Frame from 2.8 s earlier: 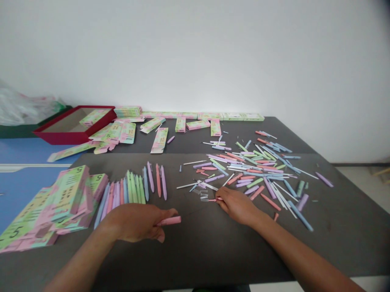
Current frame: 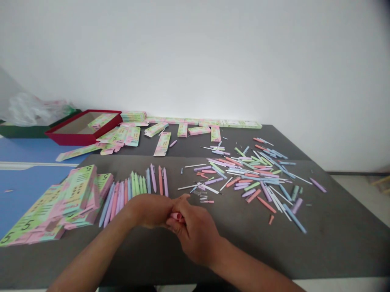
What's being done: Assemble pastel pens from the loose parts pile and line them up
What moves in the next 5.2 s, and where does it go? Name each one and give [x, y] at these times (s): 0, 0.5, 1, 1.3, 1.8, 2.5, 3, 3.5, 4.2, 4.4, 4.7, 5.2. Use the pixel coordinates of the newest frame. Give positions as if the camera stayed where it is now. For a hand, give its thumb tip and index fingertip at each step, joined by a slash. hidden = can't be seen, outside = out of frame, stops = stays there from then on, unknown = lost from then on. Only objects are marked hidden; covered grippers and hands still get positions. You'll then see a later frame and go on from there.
pink pen barrel: [176, 216] [173, 213] [174, 212] [174, 212] [175, 214] [175, 215] [176, 217] [176, 218] [176, 219] [176, 219] [176, 219] [180, 224]
small pink pen clicker part: [210, 202] [210, 201] [207, 202] [206, 201] [203, 203] [205, 203] [207, 202] [214, 193] hidden hidden hidden hidden
right hand: [169, 219]/[171, 215] [219, 203]/[217, 201] [212, 204]/[209, 203] [211, 203]/[209, 203] [207, 205]/[207, 204] [210, 204]/[208, 205] [212, 205]/[207, 205] [217, 196]/[215, 198] [211, 188]/[208, 188] [206, 187]/[203, 188] [210, 184]/[206, 183] [221, 175]/[219, 175]

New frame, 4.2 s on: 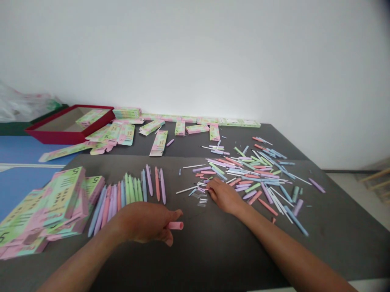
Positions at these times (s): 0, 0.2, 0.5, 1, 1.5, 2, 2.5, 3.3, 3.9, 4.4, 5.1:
pink pen barrel: [175, 225] [175, 226] [175, 225] [178, 231] [179, 229] [178, 228] [178, 229] [181, 233] [186, 263] [195, 291] [191, 278]
left hand: [167, 243]/[179, 216] [166, 243]/[179, 217] [167, 242]/[179, 217] [171, 249]/[181, 222] [173, 249]/[181, 220] [170, 246]/[179, 221] [171, 245]/[179, 220] [175, 251]/[183, 220] outside/[189, 243] outside/[199, 270] outside/[193, 262]
right hand: [211, 190]/[207, 190] [206, 190]/[202, 190] [210, 186]/[206, 185] [221, 176]/[218, 176] [220, 173]/[217, 170] [210, 187]/[205, 187] [211, 188]/[206, 186] [215, 179]/[212, 176] [217, 176]/[212, 174] [208, 186]/[203, 183] [202, 186]/[200, 185]

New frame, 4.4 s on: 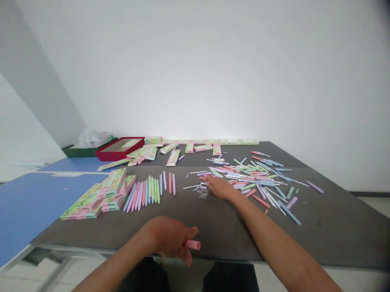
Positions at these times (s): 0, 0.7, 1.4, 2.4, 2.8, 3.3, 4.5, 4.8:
left hand: [187, 266]/[197, 235] [182, 259]/[193, 234] [181, 255]/[194, 229] [181, 255]/[193, 230] [181, 259]/[193, 232] [180, 257]/[193, 234] [182, 259]/[194, 234] [183, 267]/[194, 238]

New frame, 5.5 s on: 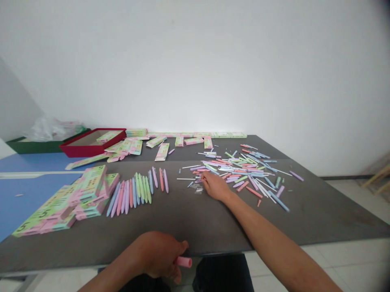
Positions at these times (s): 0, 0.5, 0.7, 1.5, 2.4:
left hand: [177, 289]/[187, 249] outside/[189, 253] outside/[187, 255] [179, 288]/[190, 249] [173, 281]/[187, 239]
right hand: [203, 180]/[202, 180] [202, 179]/[198, 175] [202, 181]/[200, 179] [207, 186]/[207, 187] [207, 189]/[205, 188]

